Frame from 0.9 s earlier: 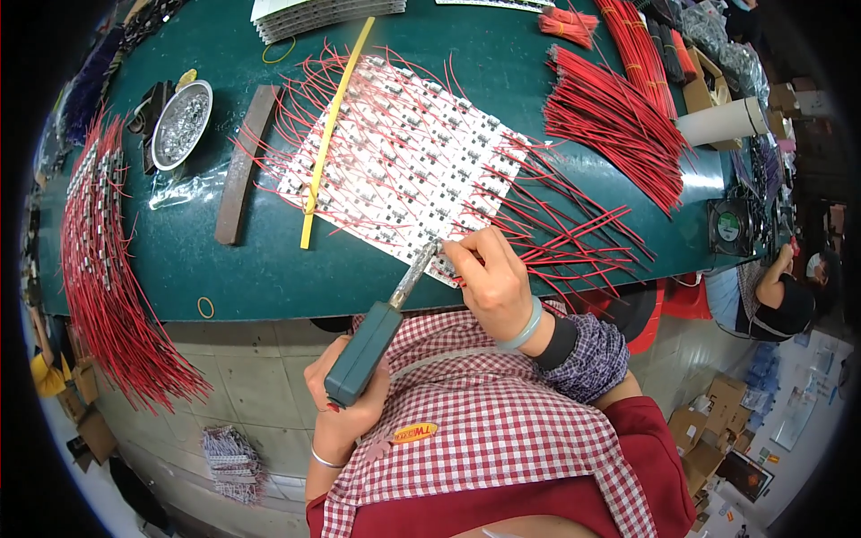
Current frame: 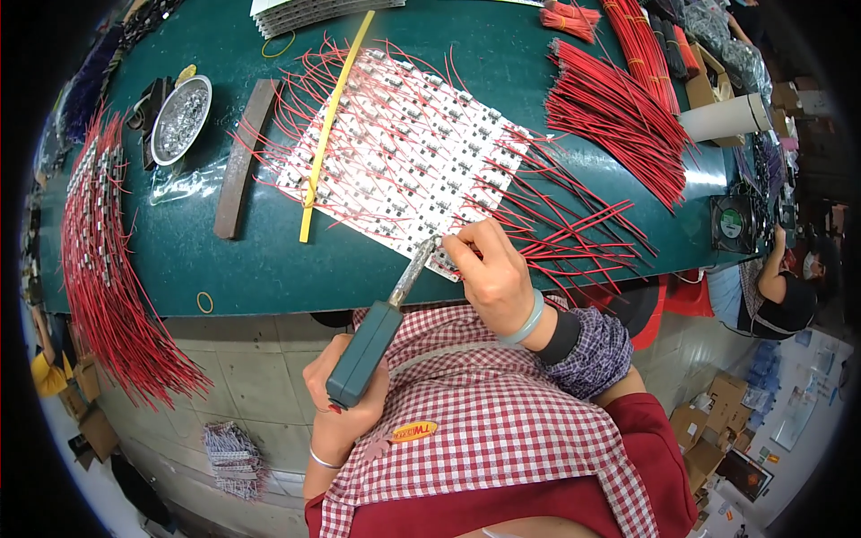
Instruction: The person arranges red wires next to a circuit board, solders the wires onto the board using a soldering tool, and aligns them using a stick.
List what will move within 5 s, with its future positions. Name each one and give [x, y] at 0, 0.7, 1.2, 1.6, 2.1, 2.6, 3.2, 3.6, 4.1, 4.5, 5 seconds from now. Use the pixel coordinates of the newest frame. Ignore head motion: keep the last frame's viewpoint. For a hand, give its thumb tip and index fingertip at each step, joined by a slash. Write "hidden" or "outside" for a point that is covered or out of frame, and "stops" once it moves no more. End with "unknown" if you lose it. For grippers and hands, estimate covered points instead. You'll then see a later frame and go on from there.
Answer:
dark green soldering gun: [374, 336] [363, 341] [354, 329] [358, 330] [348, 341] [355, 344] [359, 347] stops
thin red wire: [457, 276] [462, 277] [472, 279] [462, 278] [460, 286] [462, 293] hidden hidden hidden hidden hidden
left hand: [380, 361]/[371, 357] [372, 371]/[367, 354] [372, 360]/[361, 354] [381, 361]/[373, 349] [371, 369]/[360, 364] [372, 372]/[360, 357] [371, 374]/[363, 359] [370, 373]/[364, 363] stops
right hand: [460, 260]/[450, 240] [466, 261]/[454, 243] [479, 256]/[467, 234] [465, 266]/[444, 244] [458, 263]/[443, 246] [463, 273]/[442, 252] [454, 278]/[445, 256] [457, 275]/[445, 256] [457, 271]/[442, 255] [454, 279]/[444, 258] [453, 278]/[442, 258]

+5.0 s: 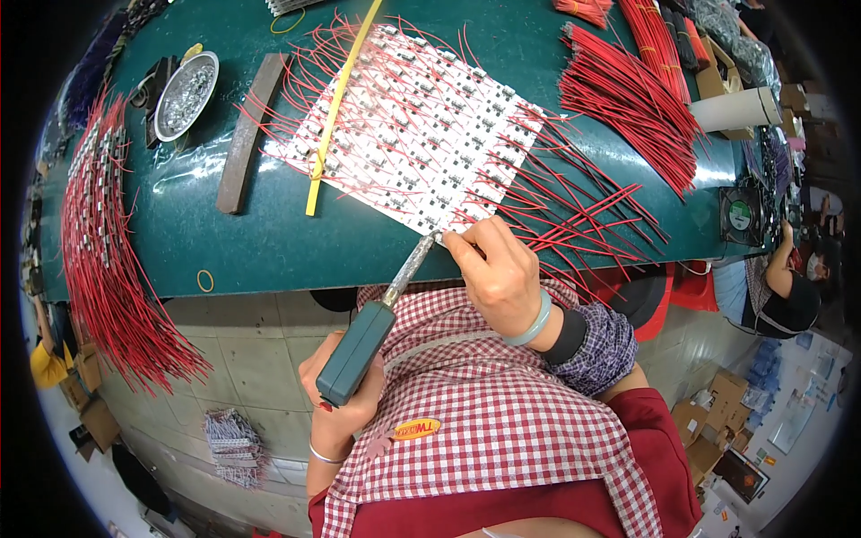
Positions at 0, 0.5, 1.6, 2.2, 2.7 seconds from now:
dark green soldering gun: [367, 331] [335, 343] [367, 331] [359, 332] [207, 327]
left hand: [372, 359]/[367, 350] [355, 369]/[344, 355] [372, 356]/[368, 346] [369, 360]/[364, 346] [250, 350]/[211, 312]

